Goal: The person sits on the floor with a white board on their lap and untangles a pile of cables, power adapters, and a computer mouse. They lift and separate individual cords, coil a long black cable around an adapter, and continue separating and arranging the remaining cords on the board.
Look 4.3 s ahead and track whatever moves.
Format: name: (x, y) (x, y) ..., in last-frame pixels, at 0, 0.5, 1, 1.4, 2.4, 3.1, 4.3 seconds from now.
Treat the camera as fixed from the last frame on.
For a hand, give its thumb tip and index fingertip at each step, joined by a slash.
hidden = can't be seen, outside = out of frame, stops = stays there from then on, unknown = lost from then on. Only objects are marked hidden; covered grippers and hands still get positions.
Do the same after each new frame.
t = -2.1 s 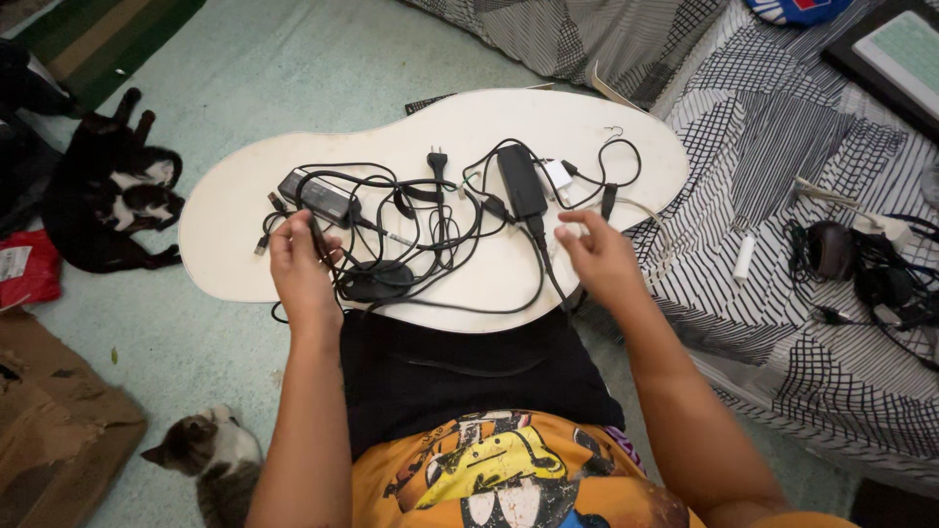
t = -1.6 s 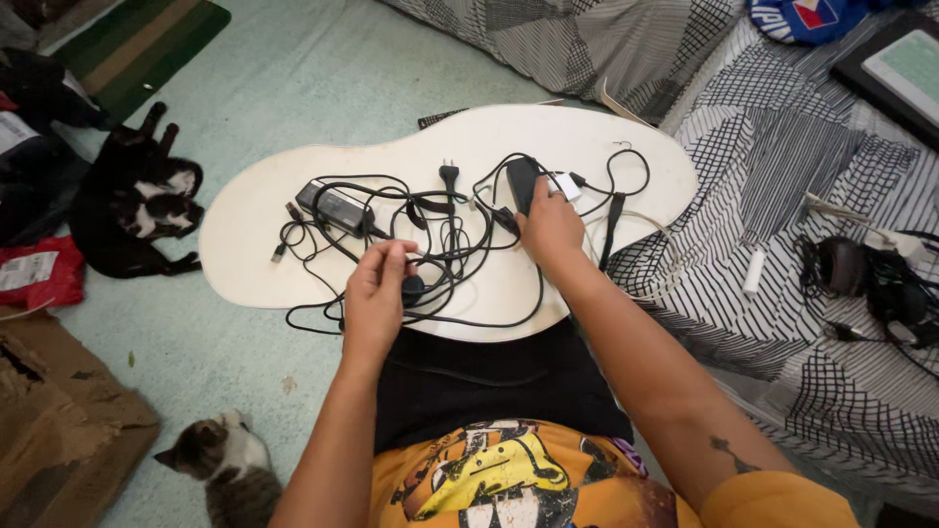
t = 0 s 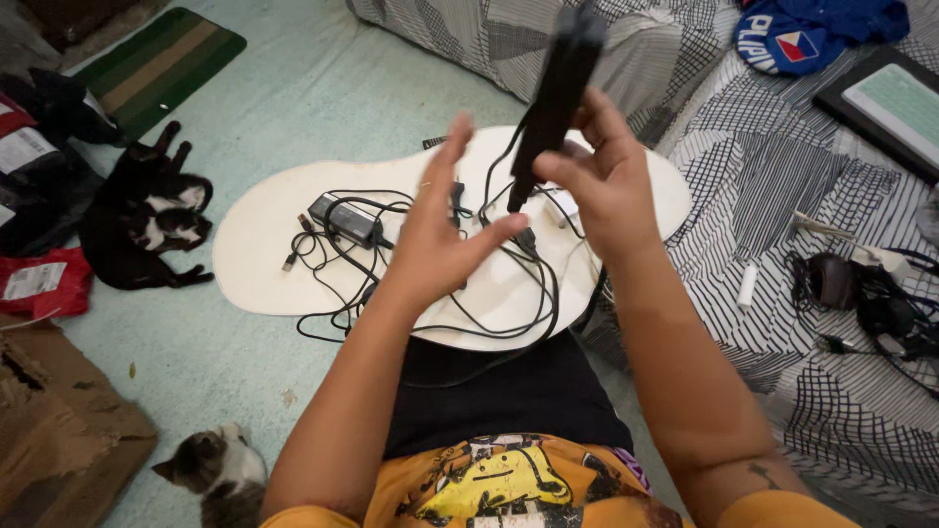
black power adapter with long cord: (560, 91) (548, 152) (535, 169) (423, 142) (479, 194) (484, 233) (420, 228)
left hand: (520, 220)/(460, 123) (533, 270)/(538, 277) (525, 280)/(508, 249) (478, 196)/(486, 220) (395, 254)/(460, 256) (531, 243)/(545, 219) (403, 143)/(424, 192)
right hand: (544, 160)/(563, 82) (610, 157)/(520, 146) (534, 182)/(523, 150) (462, 254)/(469, 168) (537, 158)/(532, 178) (517, 137)/(529, 176) (473, 233)/(441, 282)

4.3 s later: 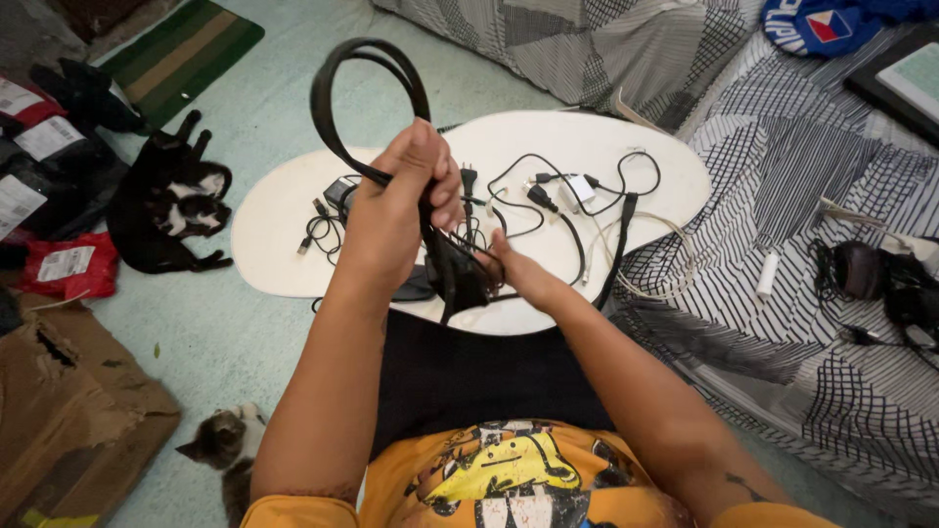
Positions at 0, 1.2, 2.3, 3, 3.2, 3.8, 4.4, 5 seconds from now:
black power adapter with long cord: (433, 213) (313, 207) (440, 209) (482, 190) (485, 185) (435, 181) (263, 223) (404, 253)
left hand: (416, 123)/(437, 174) (259, 161)/(252, 134) (444, 160)/(448, 124) (532, 201)/(522, 157) (528, 201)/(519, 181) (474, 138)/(479, 145) (232, 140)/(279, 152) (391, 213)/(416, 209)
right hand: (487, 219)/(454, 269) (555, 176)/(567, 180) (548, 85)/(572, 114) (533, 97)/(516, 117) (536, 109)/(518, 125) (513, 216)/(512, 220) (500, 245)/(519, 197) (503, 260)/(492, 246)

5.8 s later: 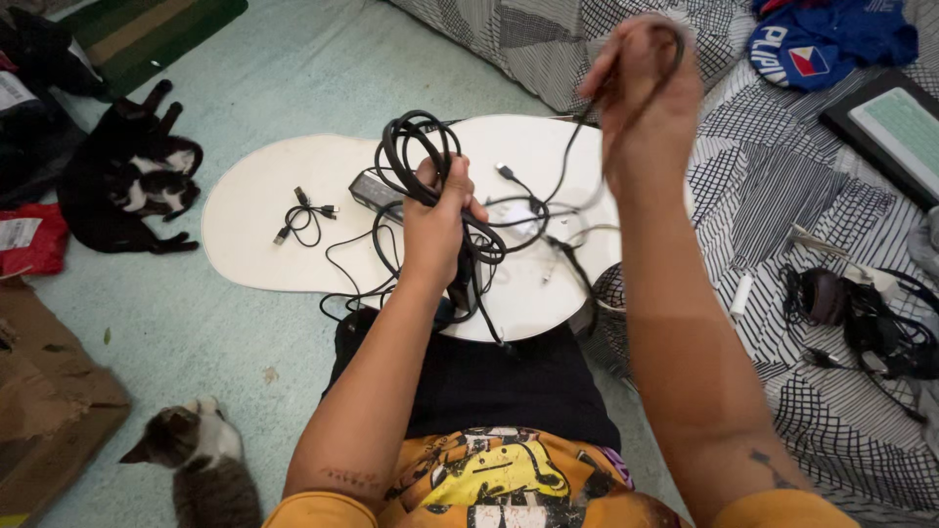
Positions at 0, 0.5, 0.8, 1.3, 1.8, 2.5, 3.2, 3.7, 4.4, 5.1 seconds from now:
black power adapter with long cord: (443, 205) (435, 210) (431, 209) (411, 241) (416, 246) (420, 244) (423, 238) (424, 229) (429, 219) (442, 200)
left hand: (463, 159)/(469, 170) (434, 147)/(439, 159) (428, 147)/(433, 159) (407, 197)/(411, 205) (417, 203)/(419, 207) (427, 206)/(427, 203) (430, 203)/(432, 205) (431, 190)/(433, 193) (436, 176)/(435, 177) (471, 168)/(476, 173)
right hand: (646, 28)/(625, 34) outside/(676, 23) (612, 38)/(621, 20) (566, 237)/(569, 221) (526, 241)/(520, 232) (512, 218)/(514, 217) (613, 126)/(583, 148) (704, 70)/(663, 108) (631, 94)/(631, 137) (596, 179)/(667, 137)

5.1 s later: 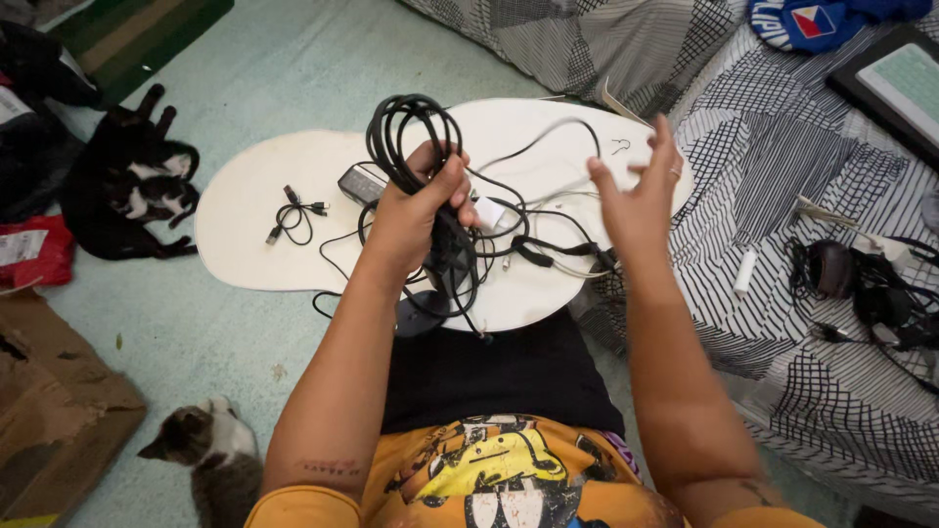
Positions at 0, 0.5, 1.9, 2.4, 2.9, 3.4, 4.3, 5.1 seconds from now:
black power adapter with long cord: (433, 191) (396, 143) (463, 154) (487, 161) (484, 162) (473, 171) (432, 188) (439, 186)
left hand: (460, 156)/(466, 161) (406, 72)/(421, 72) (522, 141)/(502, 118) (543, 180)/(523, 151) (526, 166)/(521, 128) (520, 171)/(512, 159) (478, 171)/(457, 192) (489, 170)/(468, 186)
right hand: (592, 159)/(664, 112) (455, 273)/(472, 184) (543, 69)/(532, 84) (568, 40)/(529, 92) (515, 101)/(508, 62) (550, 85)/(550, 70) (541, 196)/(550, 166) (573, 146)/(567, 128)

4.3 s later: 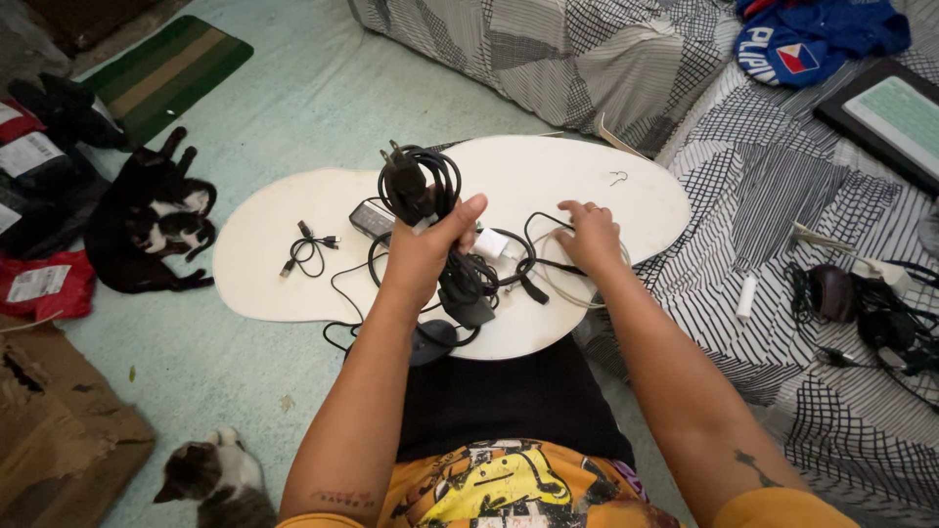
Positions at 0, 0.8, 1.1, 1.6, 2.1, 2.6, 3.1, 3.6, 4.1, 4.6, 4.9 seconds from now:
black power adapter with long cord: (437, 220) (444, 217) (460, 209) (483, 212) (476, 208) (483, 209) (457, 213) (466, 213) (469, 217) (488, 229) (489, 225)
left hand: (481, 204)/(462, 224) (492, 202)/(471, 218) (516, 198)/(501, 197) (540, 242)/(533, 212) (530, 226)/(513, 202) (526, 215)/(517, 202) (488, 188)/(489, 178) (496, 196)/(495, 191) (504, 206)/(499, 201) (523, 231)/(506, 228) (515, 219)/(503, 190)
right hand: (543, 226)/(551, 196) (572, 178)/(566, 161) (623, 167)/(602, 156) (532, 184)/(517, 180) (515, 174)/(506, 140) (506, 165)/(497, 130) (494, 282)/(493, 255) (514, 229)/(518, 215) (546, 196)/(528, 178) (499, 197)/(496, 176) (530, 180)/(537, 174)

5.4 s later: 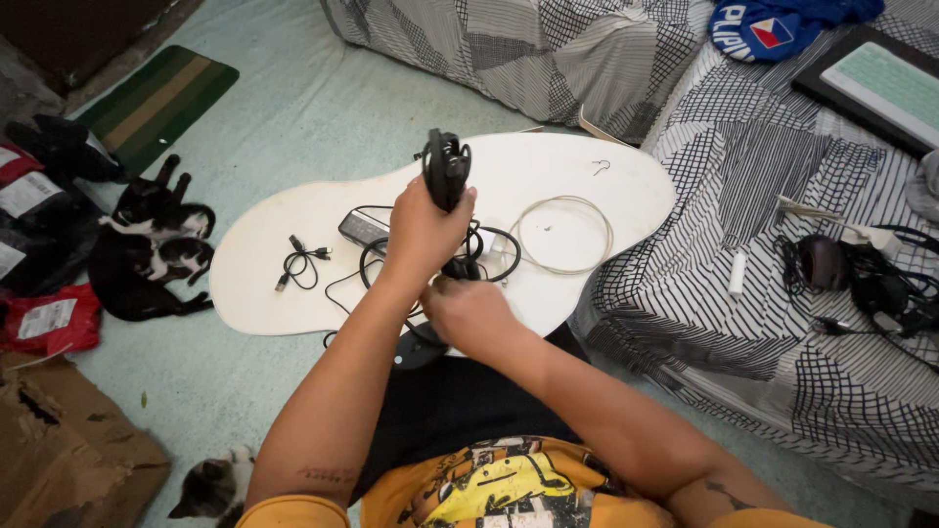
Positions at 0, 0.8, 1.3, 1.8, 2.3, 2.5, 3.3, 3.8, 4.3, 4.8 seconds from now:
black power adapter with long cord: (452, 205) (445, 219) (459, 246) (463, 236) (499, 234) (495, 222) (504, 224) (509, 243) (501, 248) (503, 251)
left hand: (472, 192)/(454, 191) (478, 205)/(466, 203) (487, 255)/(471, 234) (494, 269)/(501, 193) (531, 262)/(520, 223) (524, 227)/(506, 200) (431, 189)/(467, 188) (480, 251)/(486, 237) (486, 244)/(479, 234) (487, 247)/(489, 229)
right hand: (427, 301)/(422, 291) (476, 255)/(482, 249) (510, 229)/(500, 220) (475, 229)/(470, 233) (498, 211)/(480, 208) (509, 219)/(489, 219) (510, 226)/(497, 241) (518, 238)/(504, 253) (495, 255)/(489, 261) (492, 265)/(491, 270)

